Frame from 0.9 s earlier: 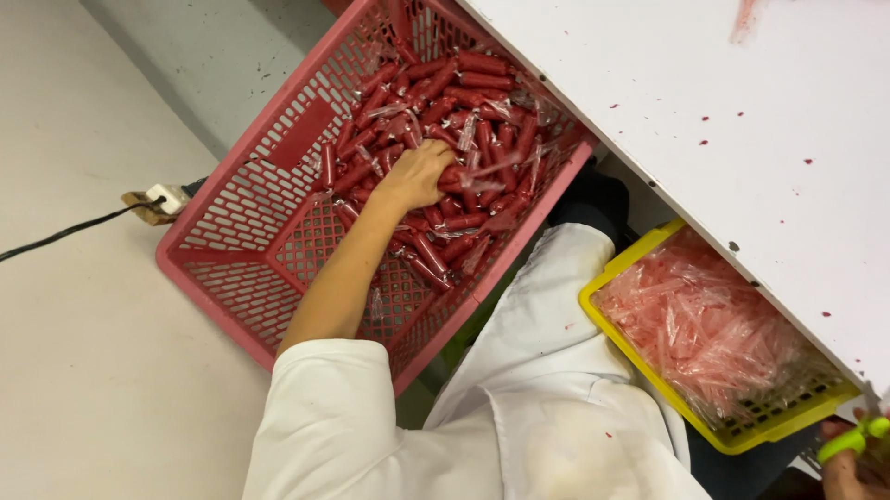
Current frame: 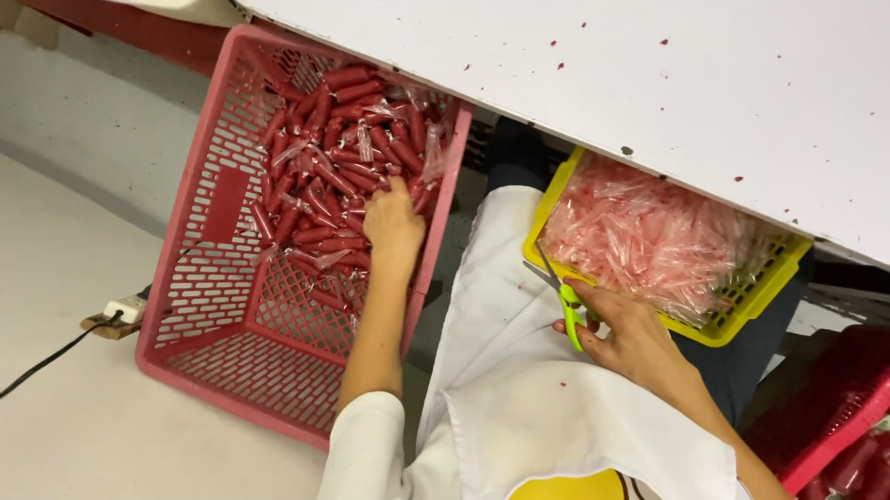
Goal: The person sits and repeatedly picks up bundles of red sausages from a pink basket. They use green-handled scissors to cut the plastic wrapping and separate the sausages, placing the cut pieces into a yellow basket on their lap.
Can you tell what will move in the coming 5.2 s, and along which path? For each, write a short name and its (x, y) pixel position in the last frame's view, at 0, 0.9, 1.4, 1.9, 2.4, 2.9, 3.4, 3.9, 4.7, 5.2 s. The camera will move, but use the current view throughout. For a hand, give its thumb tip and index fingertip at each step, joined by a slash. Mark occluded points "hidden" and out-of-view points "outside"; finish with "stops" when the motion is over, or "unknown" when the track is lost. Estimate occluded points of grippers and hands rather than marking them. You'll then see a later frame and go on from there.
green-handled scissors: (566, 297) (661, 325) (660, 335) (660, 315) (657, 323) (666, 320) (671, 319) (645, 294) (651, 299) (793, 353)
bunch of red sausages: (403, 190) (601, 257) (602, 251) (615, 264) (611, 270) (621, 273) (603, 271) (633, 182) (641, 187) (771, 260)
left hand: (418, 220)/(398, 193) (602, 292)/(610, 251) (611, 281)/(620, 235) (632, 289)/(638, 245) (624, 297)/(632, 251) (637, 307)/(643, 272) (608, 290)/(619, 262) (635, 172)/(629, 164) (655, 189)/(637, 166) (803, 296)/(768, 254)
right hand: (572, 329)/(565, 284) (638, 350)/(652, 311) (652, 362)/(662, 321) (655, 340)/(661, 299) (649, 350)/(659, 314) (660, 349)/(665, 309) (674, 349)/(673, 308) (631, 318)/(644, 280) (648, 321)/(636, 300) (764, 359)/(799, 324)

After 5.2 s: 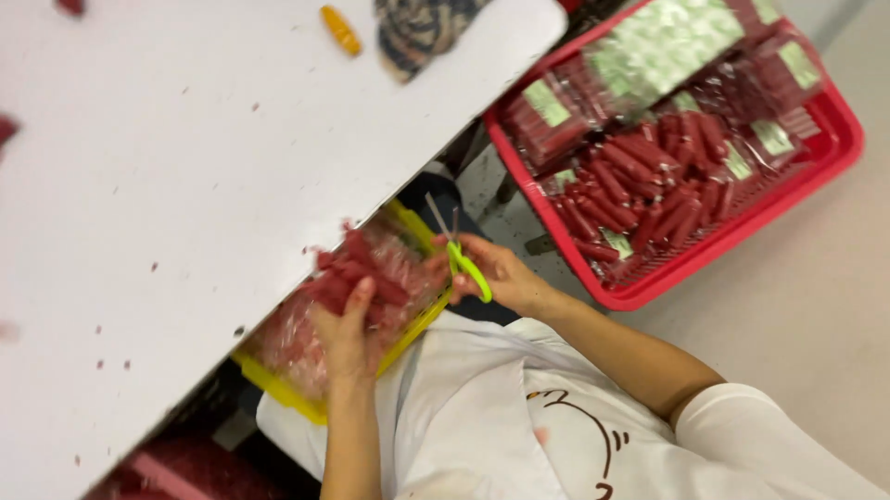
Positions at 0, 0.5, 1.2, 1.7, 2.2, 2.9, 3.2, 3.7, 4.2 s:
green-handled scissors: (458, 257) (742, 180) (456, 195) (304, 217) (293, 226) (334, 182) (330, 195) stops
bunch of red sausages: (353, 274) (695, 182) hidden hidden hidden hidden hidden hidden hidden
left hand: (385, 269)/(355, 265) (622, 261)/(625, 223) outside outside outside outside outside outside outside
right hand: (452, 284)/(439, 239) (717, 165)/(703, 148) (452, 219)/(455, 187) (271, 219)/(285, 223) (267, 234)/(281, 225) (306, 183)/(320, 189) (306, 194)/(314, 203) (316, 194)/(317, 203) (331, 210)/(316, 202)

